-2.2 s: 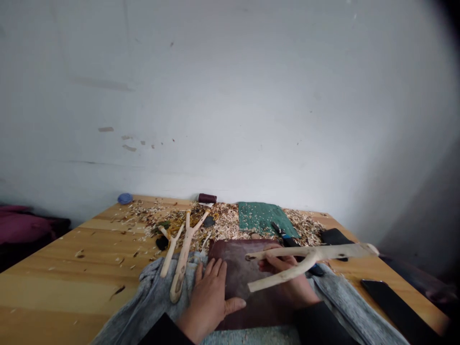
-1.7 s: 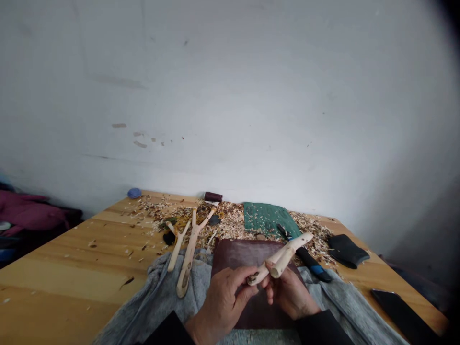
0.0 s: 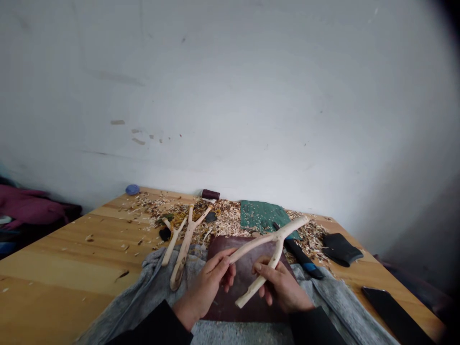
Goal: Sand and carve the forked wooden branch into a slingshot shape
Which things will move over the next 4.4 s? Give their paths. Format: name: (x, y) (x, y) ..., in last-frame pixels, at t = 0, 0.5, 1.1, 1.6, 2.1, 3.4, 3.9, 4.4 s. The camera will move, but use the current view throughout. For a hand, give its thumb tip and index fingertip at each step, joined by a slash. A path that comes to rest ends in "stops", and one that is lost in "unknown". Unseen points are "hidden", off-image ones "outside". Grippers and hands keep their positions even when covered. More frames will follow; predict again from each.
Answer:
large peeled forked wooden branch: (279, 236) (288, 244) (284, 243) (282, 237) (293, 233) (284, 225) (289, 227) (295, 228)
left hand: (232, 258)/(240, 252) (229, 259)/(234, 249) (226, 268)/(228, 269) (228, 266)/(229, 272) (230, 275)/(230, 272) (246, 321)/(248, 313) stops
right hand: (256, 262)/(255, 270) (256, 262)/(249, 265) (251, 267)/(250, 270) (247, 271)/(248, 276) (260, 257)/(268, 274) (262, 256)/(270, 273) unknown

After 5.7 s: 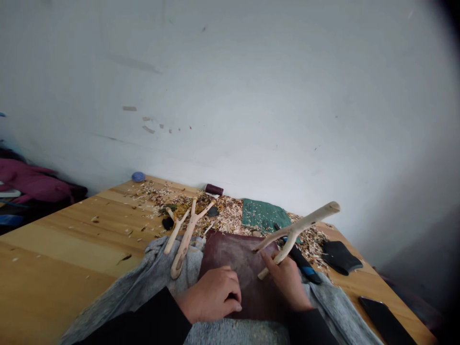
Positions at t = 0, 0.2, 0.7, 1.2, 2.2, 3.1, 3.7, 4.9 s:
large peeled forked wooden branch: (294, 229) (278, 232) (287, 230) (283, 230) (276, 230) (301, 233) (301, 232) (288, 230)
right hand: (263, 254)/(271, 270) (248, 263)/(257, 277) (256, 257)/(264, 271) unknown

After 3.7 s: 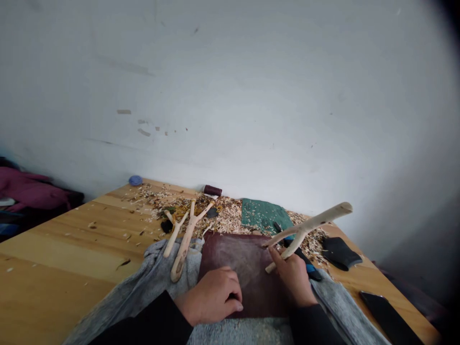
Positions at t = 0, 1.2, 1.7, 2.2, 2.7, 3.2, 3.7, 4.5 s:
large peeled forked wooden branch: (301, 230) (288, 229) (280, 228) (285, 229) (296, 229) (293, 228) (284, 228) (299, 231)
right hand: (270, 250)/(276, 265) (259, 255)/(267, 271) (251, 261)/(262, 275) (256, 259)/(268, 273) (266, 252)/(275, 267) (262, 253)/(269, 268) (256, 257)/(264, 272) (266, 251)/(272, 265)

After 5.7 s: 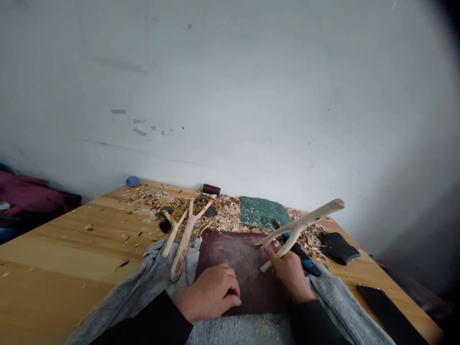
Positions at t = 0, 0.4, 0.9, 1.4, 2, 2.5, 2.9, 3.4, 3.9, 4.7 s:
large peeled forked wooden branch: (297, 226) (284, 224) (274, 226) (276, 227) (279, 227) (287, 226) (296, 228) (288, 226) (286, 225) (291, 226)
right hand: (266, 248)/(272, 262) (255, 255)/(265, 269) (246, 263)/(256, 276) (249, 260)/(259, 272) (249, 261)/(260, 273) (254, 251)/(265, 267) (262, 247)/(269, 263) (254, 249)/(264, 266) (252, 249)/(262, 267) (259, 251)/(270, 266)

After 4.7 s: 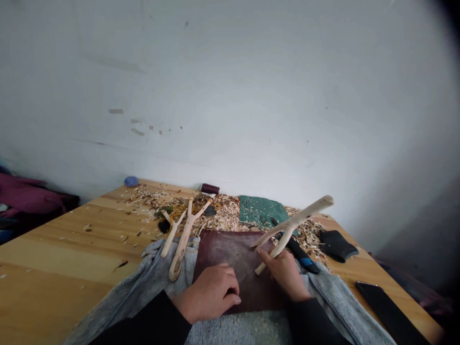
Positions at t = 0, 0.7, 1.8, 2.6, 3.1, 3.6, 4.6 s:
large peeled forked wooden branch: (290, 225) (283, 226) (285, 239) (278, 253) (287, 241) (294, 231) (274, 231)
right hand: (258, 250)/(269, 265) (250, 256)/(260, 269) (256, 255)/(264, 264) (238, 275)/(245, 282) (252, 260)/(261, 269) (263, 249)/(270, 260) (239, 265)/(248, 277)

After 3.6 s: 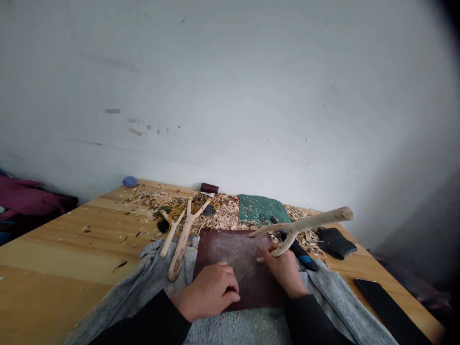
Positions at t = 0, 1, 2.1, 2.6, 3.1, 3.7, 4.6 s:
large peeled forked wooden branch: (293, 229) (273, 229) (280, 237) (274, 241) (278, 242) (290, 237) (267, 216)
left hand: (239, 297)/(238, 301) (238, 298)/(238, 300) (237, 280)/(246, 267) (240, 291)/(255, 277) (242, 287)/(252, 275) (239, 277)/(239, 285) (233, 254)/(232, 270)
right hand: (263, 247)/(270, 258) (238, 264)/(248, 275) (270, 239)/(266, 258) (257, 246)/(252, 272) (254, 248)/(250, 272) (253, 258)/(253, 279) (258, 244)/(258, 256)

